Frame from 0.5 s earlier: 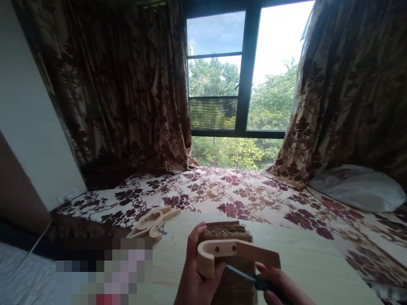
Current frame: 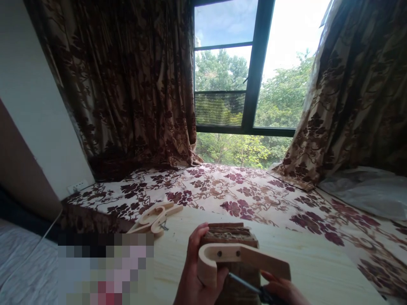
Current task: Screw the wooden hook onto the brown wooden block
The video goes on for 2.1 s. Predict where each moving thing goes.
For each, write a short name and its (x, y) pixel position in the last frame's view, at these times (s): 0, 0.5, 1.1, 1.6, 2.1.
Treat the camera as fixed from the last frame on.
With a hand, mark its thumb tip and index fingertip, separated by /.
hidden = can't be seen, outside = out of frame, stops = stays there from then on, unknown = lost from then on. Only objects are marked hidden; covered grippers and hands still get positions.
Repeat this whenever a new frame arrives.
black-handled screwdriver: hidden (265, 276) (233, 243) (225, 246) (228, 241)
curved wooden hook: (236, 256) (233, 249) (228, 253) (224, 256) (230, 255)
brown wooden block: (234, 272) (235, 282) (241, 285) (241, 278) (242, 289)
left hand: (221, 261)/(207, 229) (222, 259)/(218, 240) (226, 258)/(225, 251) (227, 263)/(226, 254) (227, 261)/(225, 250)

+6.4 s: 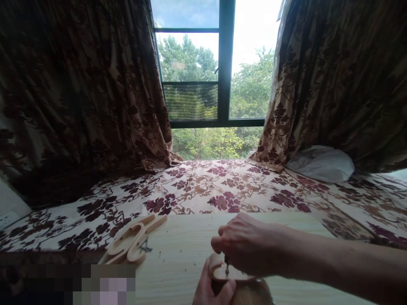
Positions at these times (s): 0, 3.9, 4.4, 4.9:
black-handled screwdriver: (227, 260) (226, 271) (226, 274) (230, 252)
right hand: (231, 252)/(230, 255) (224, 259)/(233, 264) (229, 264)/(235, 266) (229, 254)/(233, 251)

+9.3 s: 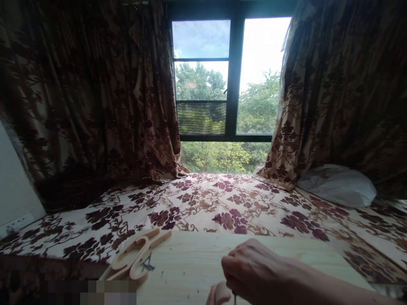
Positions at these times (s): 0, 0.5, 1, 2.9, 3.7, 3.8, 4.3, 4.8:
black-handled screwdriver: (235, 293) (234, 292) (238, 296) outside (242, 287) (242, 291) stops
right hand: (232, 281)/(238, 284) (231, 279)/(242, 286) (238, 287)/(244, 294) (247, 297)/outside (249, 288)/(251, 289) (249, 289)/(251, 288) (246, 287)/(251, 291) (253, 290)/(255, 297)

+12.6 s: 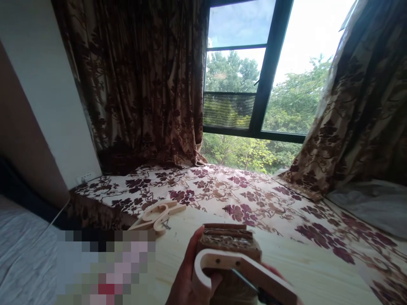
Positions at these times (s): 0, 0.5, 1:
brown wooden block: (229, 271) (236, 274) (228, 304)
left hand: (217, 268)/(201, 228) (221, 272)/(206, 231) (223, 261)/(211, 233)

